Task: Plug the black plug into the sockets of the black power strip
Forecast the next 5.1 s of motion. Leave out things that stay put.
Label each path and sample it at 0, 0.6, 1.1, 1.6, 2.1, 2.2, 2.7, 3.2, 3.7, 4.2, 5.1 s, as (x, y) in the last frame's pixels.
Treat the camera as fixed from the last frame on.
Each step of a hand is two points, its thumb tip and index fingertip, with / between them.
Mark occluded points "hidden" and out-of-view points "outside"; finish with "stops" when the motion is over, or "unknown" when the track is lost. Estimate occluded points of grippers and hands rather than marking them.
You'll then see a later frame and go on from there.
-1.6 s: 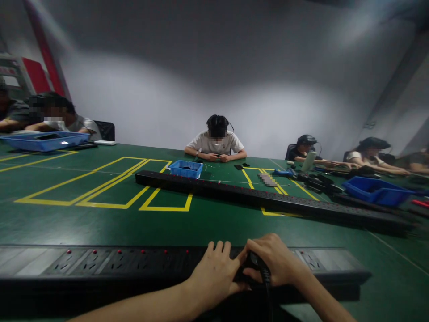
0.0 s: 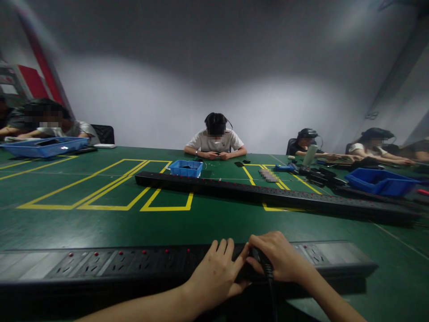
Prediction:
right hand: (252, 257)/(253, 255) (252, 256)/(253, 255) (252, 256)/(251, 253) (252, 256)/(251, 253) (252, 257)/(250, 248) (252, 257)/(249, 247) (252, 257)/(250, 248) (252, 256)/(251, 244) (253, 255)/(252, 242) stops

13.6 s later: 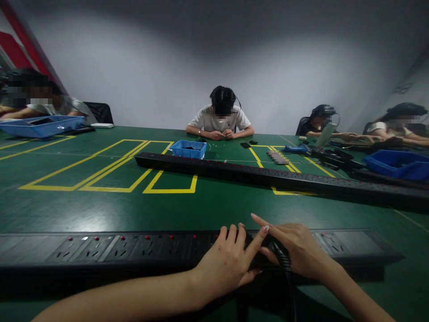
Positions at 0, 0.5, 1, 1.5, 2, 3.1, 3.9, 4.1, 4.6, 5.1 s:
right hand: (266, 245)/(254, 216) (266, 245)/(254, 217) (266, 245)/(254, 223) (266, 245)/(256, 225) (266, 245)/(256, 225) (266, 245)/(256, 226) (265, 245)/(256, 223) (266, 240)/(261, 216) (265, 238)/(270, 236) (266, 239)/(269, 236)

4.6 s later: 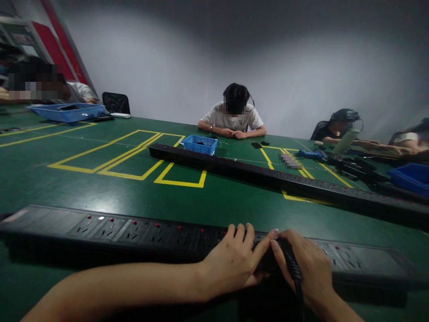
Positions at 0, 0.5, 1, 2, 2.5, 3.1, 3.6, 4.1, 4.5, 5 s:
black plug with cable: (285, 250) (284, 250) (285, 251) (277, 249) (277, 247) (324, 243) (284, 230) (261, 241) (254, 247) (256, 248)
left hand: (268, 273)/(274, 230) (268, 274)/(273, 230) (269, 274)/(274, 230) (268, 269)/(263, 226) (267, 268)/(270, 231) (267, 271)/(270, 233) (247, 271)/(247, 224) (248, 268)/(247, 222) (243, 267)/(251, 223) (249, 269)/(251, 224)
right hand: (274, 243)/(278, 241) (275, 243)/(277, 240) (274, 245)/(276, 236) (275, 242)/(276, 237) (275, 243)/(274, 235) (330, 242)/(324, 232) (273, 218)/(279, 228) (252, 236)/(255, 238) (249, 244)/(251, 244) (248, 243)/(250, 236)

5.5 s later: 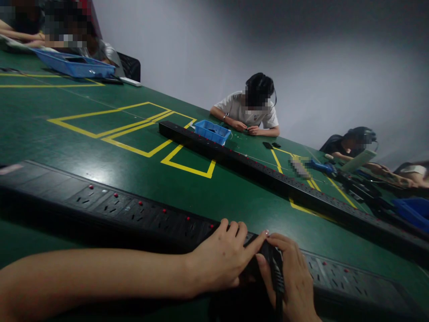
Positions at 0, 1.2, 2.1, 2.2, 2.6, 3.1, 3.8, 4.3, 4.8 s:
left hand: (248, 271)/(267, 229) (243, 270)/(268, 230) (260, 271)/(268, 230) stops
right hand: (261, 255)/(267, 240) (274, 265)/(263, 244) (274, 268)/(264, 245) stops

